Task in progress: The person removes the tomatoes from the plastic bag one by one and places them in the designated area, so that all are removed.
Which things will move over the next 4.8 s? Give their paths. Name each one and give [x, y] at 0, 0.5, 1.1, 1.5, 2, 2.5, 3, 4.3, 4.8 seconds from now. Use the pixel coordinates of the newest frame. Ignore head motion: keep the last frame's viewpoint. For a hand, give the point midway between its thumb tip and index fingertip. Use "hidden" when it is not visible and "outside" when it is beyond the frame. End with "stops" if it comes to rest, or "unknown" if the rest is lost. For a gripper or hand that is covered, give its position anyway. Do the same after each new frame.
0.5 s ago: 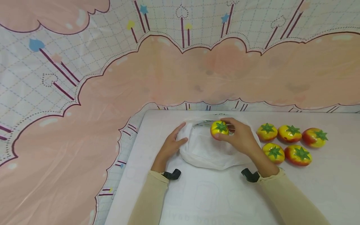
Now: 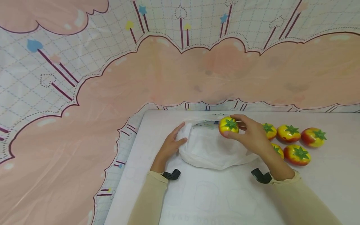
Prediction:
yellow-red tomato with green stem: [228, 126] [242, 127] [258, 129] [269, 131] [283, 132] [297, 133] [313, 135] [323, 149] [323, 153]
right hand: [223, 125] [238, 124] [255, 125] [266, 127] [280, 128] [296, 129] [313, 131] [324, 143] [324, 146]

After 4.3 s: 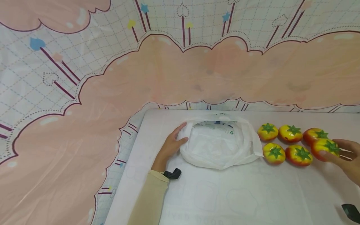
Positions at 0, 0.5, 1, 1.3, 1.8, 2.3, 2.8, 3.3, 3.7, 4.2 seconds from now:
yellow-red tomato with green stem: [325, 149] [325, 153] [326, 155] [326, 156] stops
right hand: [326, 143] [327, 147] [328, 149] [327, 150] [325, 151] stops

